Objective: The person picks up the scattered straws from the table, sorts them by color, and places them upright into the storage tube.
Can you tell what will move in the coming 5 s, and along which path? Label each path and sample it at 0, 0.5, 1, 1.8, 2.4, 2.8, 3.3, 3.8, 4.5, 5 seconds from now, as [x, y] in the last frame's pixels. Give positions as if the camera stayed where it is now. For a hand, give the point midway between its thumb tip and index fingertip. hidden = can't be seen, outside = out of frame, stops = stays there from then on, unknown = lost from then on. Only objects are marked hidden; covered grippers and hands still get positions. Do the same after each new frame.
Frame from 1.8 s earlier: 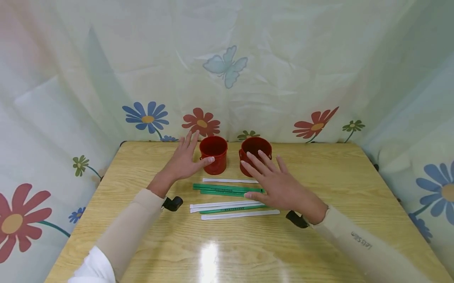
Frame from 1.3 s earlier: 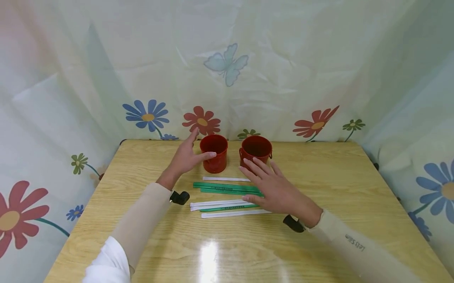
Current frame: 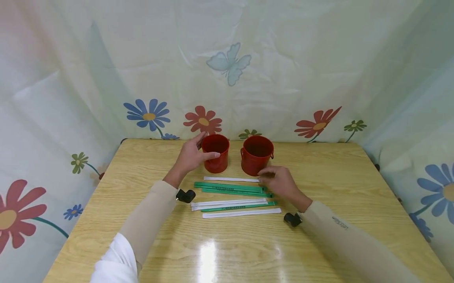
white paper-wrapped straw: [232, 179] [232, 180] [232, 181] [236, 170] [245, 144] [238, 127] [231, 113] [226, 105] [218, 114] [224, 137]
right hand: [268, 177] [265, 181] [266, 184] [270, 180] [260, 168] [249, 155] [240, 141] [232, 132] [226, 135] [235, 139]

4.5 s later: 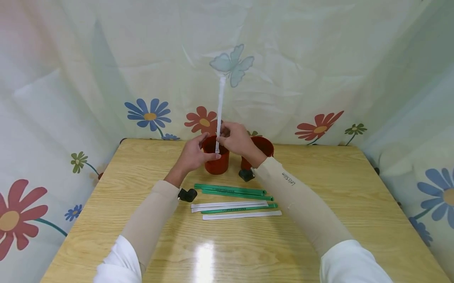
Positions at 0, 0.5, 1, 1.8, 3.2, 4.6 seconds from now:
white paper-wrapped straw: [220, 115] [226, 138] stops
right hand: [227, 136] [237, 141] [249, 170] [258, 191] [258, 210] unknown

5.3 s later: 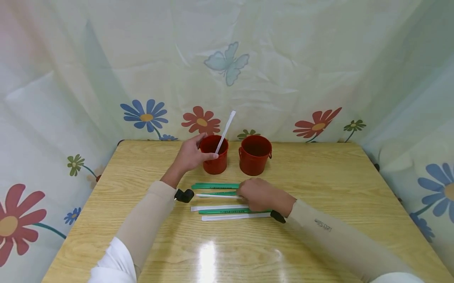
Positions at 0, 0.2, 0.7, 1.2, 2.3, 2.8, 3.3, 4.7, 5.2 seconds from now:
white paper-wrapped straw: [229, 197] [229, 182] [240, 150] [243, 133] [236, 106] [231, 107] [229, 112] [221, 133] [221, 133]
right hand: [255, 200] [256, 192] [252, 171] [250, 153] [239, 126] [236, 125] [233, 130] [241, 134] [242, 162]

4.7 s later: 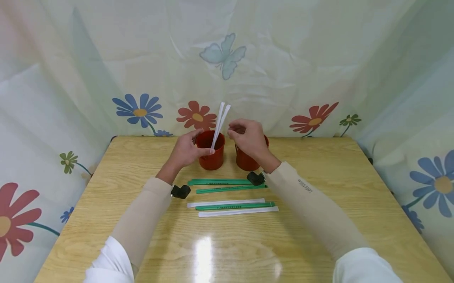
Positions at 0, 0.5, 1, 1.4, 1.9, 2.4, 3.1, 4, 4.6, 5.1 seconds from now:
white paper-wrapped straw: [226, 203] [226, 203] [226, 203] [225, 201] [225, 196] [226, 195] [232, 153] [234, 113] [231, 100] [230, 96]
right hand: [237, 130] [238, 159] [251, 197] [249, 205] [252, 197] [255, 198] [253, 173] [239, 140] [235, 130] [233, 127]

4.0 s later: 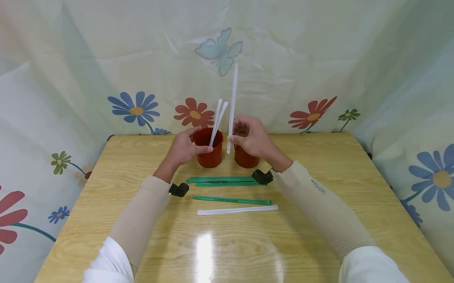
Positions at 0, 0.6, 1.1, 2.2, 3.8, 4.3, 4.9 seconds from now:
white paper-wrapped straw: [233, 108] [229, 95] [228, 92] [220, 102] [219, 127] stops
right hand: [239, 136] [234, 126] [232, 123] [225, 126] [243, 168] [250, 210] [255, 212]

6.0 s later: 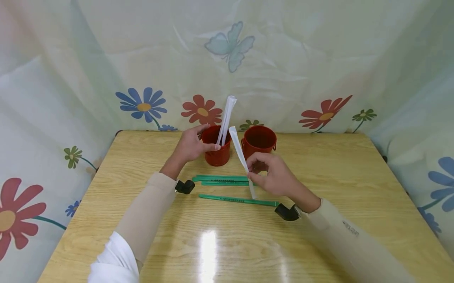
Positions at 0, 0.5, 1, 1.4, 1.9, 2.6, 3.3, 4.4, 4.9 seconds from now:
white paper-wrapped straw: [243, 162] [247, 139] [249, 108] [242, 97] [235, 101] [231, 110] [228, 125] stops
right hand: [256, 174] [255, 152] [253, 124] [247, 112] [241, 113] [238, 124] [240, 127] [252, 197] [257, 204]

